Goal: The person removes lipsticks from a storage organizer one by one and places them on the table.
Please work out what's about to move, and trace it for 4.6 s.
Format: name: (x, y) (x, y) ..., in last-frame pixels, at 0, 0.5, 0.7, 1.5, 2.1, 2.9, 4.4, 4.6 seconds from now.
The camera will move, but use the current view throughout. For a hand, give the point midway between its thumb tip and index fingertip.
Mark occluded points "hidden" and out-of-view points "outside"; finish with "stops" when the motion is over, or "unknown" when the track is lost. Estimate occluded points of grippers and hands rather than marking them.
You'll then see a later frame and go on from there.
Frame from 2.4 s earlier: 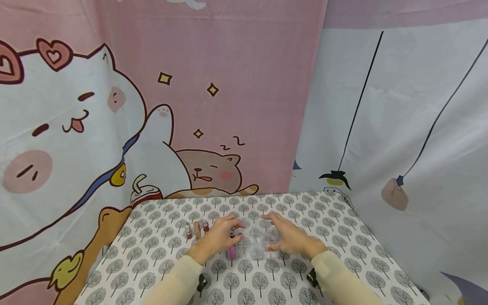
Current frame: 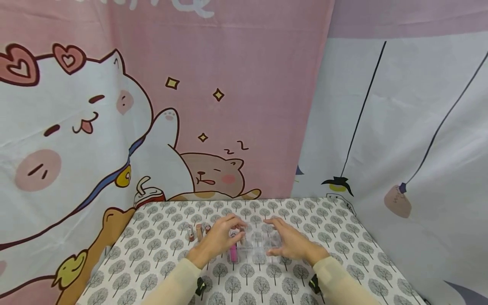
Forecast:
pale rose-gold lipstick: (242, 238) (240, 237) (239, 236) (233, 234) (227, 234) (214, 233) (209, 241) (209, 241)
left hand: (251, 232) (248, 229) (246, 228) (240, 227) (234, 227) (219, 225) (214, 235) (215, 237)

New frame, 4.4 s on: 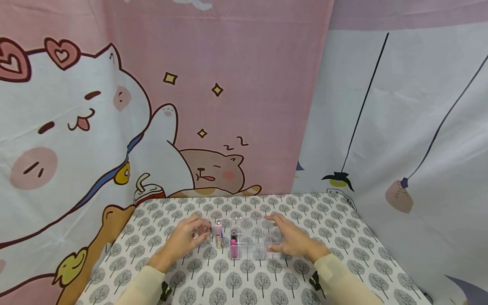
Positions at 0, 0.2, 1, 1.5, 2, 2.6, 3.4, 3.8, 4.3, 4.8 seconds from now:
left hand: (215, 232) (215, 234) (216, 236) (216, 235) (216, 233) (219, 230) (236, 236) (242, 240) stops

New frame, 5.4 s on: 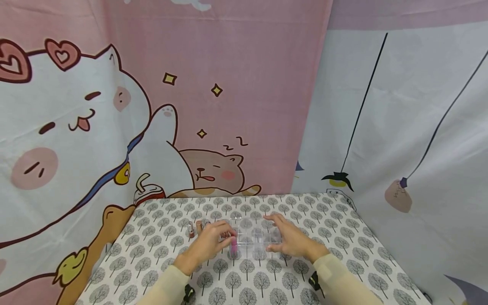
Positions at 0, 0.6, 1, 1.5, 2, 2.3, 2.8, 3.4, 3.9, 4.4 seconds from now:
bright pink lipstick: (234, 246) (234, 239) (232, 237) (231, 235) (224, 235) (217, 236) (208, 239) (200, 238) stops
left hand: (241, 238) (239, 234) (238, 232) (235, 230) (228, 230) (222, 232) (213, 234) (205, 233) stops

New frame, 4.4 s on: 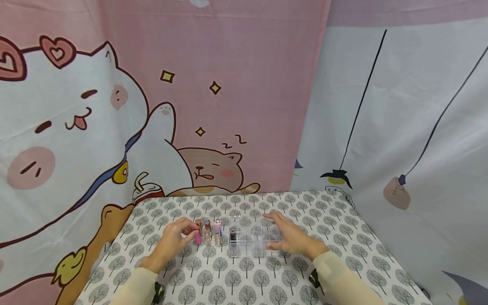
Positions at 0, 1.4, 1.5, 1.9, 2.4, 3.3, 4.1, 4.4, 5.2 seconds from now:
left hand: (202, 232) (211, 226) (212, 226) (221, 226) (230, 227) (243, 230) stops

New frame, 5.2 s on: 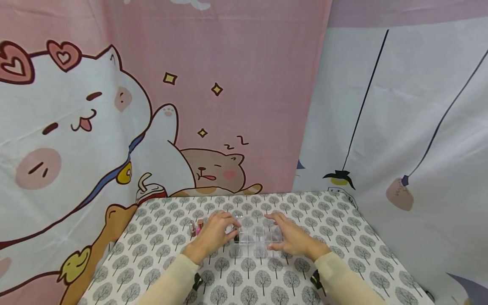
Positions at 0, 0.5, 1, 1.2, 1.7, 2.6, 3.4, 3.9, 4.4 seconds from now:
black lipstick with clear cap: (236, 236) (236, 233) (235, 231) (235, 231) (232, 228) (220, 225) (209, 223) (199, 223) (191, 226)
left hand: (245, 231) (245, 227) (242, 226) (241, 225) (237, 223) (226, 219) (213, 218) (203, 218) (194, 218)

